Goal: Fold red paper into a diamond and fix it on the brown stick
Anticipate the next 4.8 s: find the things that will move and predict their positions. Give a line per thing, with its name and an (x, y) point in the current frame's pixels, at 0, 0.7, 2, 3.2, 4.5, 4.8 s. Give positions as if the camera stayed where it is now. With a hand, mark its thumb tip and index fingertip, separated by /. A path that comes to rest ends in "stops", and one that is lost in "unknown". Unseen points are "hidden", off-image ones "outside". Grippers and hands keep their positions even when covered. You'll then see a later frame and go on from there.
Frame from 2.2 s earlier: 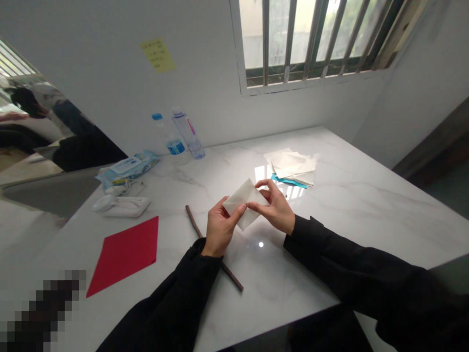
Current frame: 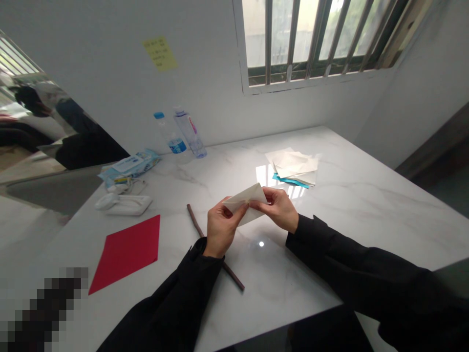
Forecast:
right hand: (248, 203)/(249, 200) (249, 202)/(249, 204) (248, 203)/(249, 204) (248, 203)/(255, 187) (248, 204)/(247, 199) (249, 204)/(247, 199)

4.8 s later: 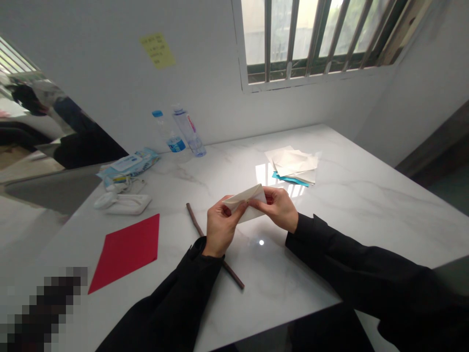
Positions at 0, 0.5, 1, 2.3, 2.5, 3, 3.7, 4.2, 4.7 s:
brown stick: (224, 263) (224, 263) (224, 263) (224, 263) (224, 263) (224, 263) (224, 263) (210, 250) (206, 273)
left hand: (249, 203)/(245, 201) (249, 203)/(245, 201) (249, 203)/(245, 201) (249, 202)/(243, 200) (248, 203)/(242, 196) (249, 204)/(244, 194) (241, 202)/(231, 190) (195, 212)/(190, 194) (234, 208)/(233, 194)
right hand: (248, 203)/(246, 198) (248, 202)/(246, 199) (248, 202)/(249, 202) (248, 203)/(247, 199) (248, 204)/(244, 201) (249, 202)/(247, 200) (251, 198)/(250, 196) (255, 196)/(253, 193) (254, 201)/(247, 198)

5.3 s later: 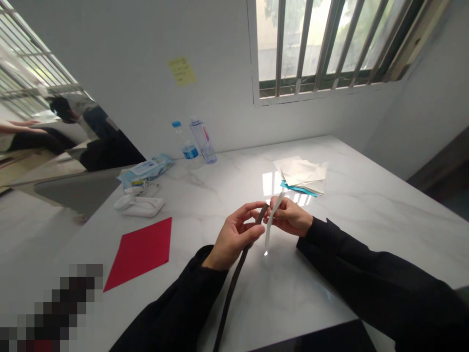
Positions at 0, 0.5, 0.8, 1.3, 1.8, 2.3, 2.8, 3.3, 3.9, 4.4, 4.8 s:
folded white paper: (273, 214) (278, 218) (277, 217) (272, 218) (269, 206) (266, 200) (262, 201) (248, 193) (245, 191) (227, 185) (233, 188)
brown stick: (234, 279) (234, 282) (234, 283) (235, 281) (238, 283) (262, 288) (260, 286) (246, 278) (248, 268) (248, 251) (254, 258)
left hand: (267, 228)/(267, 206) (270, 236)/(271, 210) (270, 237)/(271, 210) (269, 233)/(269, 208) (266, 228)/(263, 203) (270, 225)/(264, 206) (267, 222)/(262, 208) (254, 215)/(250, 203) (250, 211)/(248, 209) (237, 203)/(234, 203) (243, 205)/(240, 209)
right hand: (273, 216)/(270, 212) (274, 219)/(278, 216) (272, 218)/(275, 215) (272, 214)/(274, 213) (268, 207)/(261, 203) (268, 202)/(262, 198) (264, 202)/(260, 200) (250, 196)/(248, 195) (262, 193)/(263, 189) (247, 212)/(247, 217) (243, 228)/(245, 234)

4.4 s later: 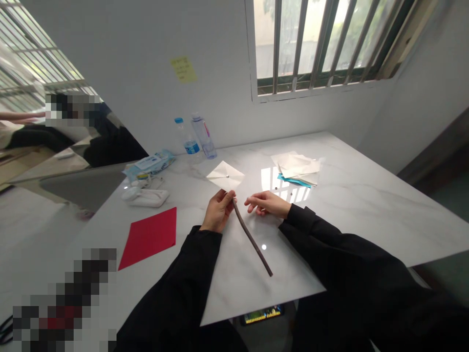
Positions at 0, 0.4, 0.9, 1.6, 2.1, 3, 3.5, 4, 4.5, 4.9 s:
folded white paper: (226, 176) (233, 179) (245, 166) (248, 168) (246, 168) (246, 172) stops
brown stick: (245, 229) (250, 234) (250, 220) (228, 210) (228, 206) (230, 197) stops
left hand: (236, 191)/(233, 193) (241, 193)/(238, 198) (251, 199)/(253, 200) (237, 194)/(239, 198) stops
right hand: (245, 200)/(245, 206) (242, 214)/(244, 220) (243, 205)/(250, 214) (260, 190)/(258, 179) (264, 182)/(268, 166) (266, 185)/(264, 177) (264, 183)/(268, 191) (262, 179)/(273, 196) (259, 188)/(260, 189) (268, 178)/(269, 167)

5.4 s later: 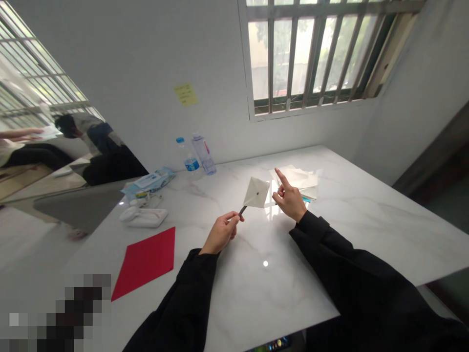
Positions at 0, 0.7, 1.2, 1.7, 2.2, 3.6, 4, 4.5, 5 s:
right hand: (277, 194)/(277, 169) (278, 195)/(273, 175) (270, 193)/(274, 195) (266, 202)/(274, 207) (274, 195)/(278, 167) (269, 202)/(274, 197) (273, 196)/(272, 179) (276, 192)/(272, 167) (274, 197)/(271, 198)

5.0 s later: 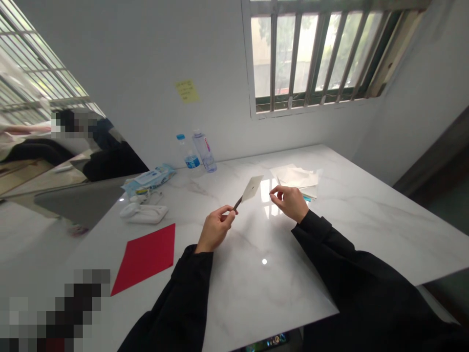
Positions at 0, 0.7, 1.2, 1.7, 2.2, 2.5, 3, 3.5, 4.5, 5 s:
folded white paper: (252, 188) (226, 175) (236, 185) (229, 204) (238, 210) (245, 215) (248, 217) stops
brown stick: (234, 208) (243, 225) (248, 237) (251, 258) (247, 269) (252, 281) (256, 287) (259, 289) (262, 291) (249, 297)
left hand: (236, 213)/(236, 217) (239, 208)/(241, 206) (223, 202)/(224, 203) (231, 205)/(231, 204) (240, 210)/(239, 208) (248, 215)/(246, 214) (250, 215)/(249, 217) (251, 217)/(250, 219) (249, 218)/(249, 222) (251, 219)/(251, 218)
right hand: (273, 195)/(271, 196) (243, 235)/(245, 242) (245, 253)/(249, 257) (251, 278)/(257, 279) (254, 207)/(253, 213) (251, 213)/(250, 213) (248, 219)/(249, 218) (249, 220)/(249, 218) (247, 223)/(248, 220) (249, 220)/(250, 218)

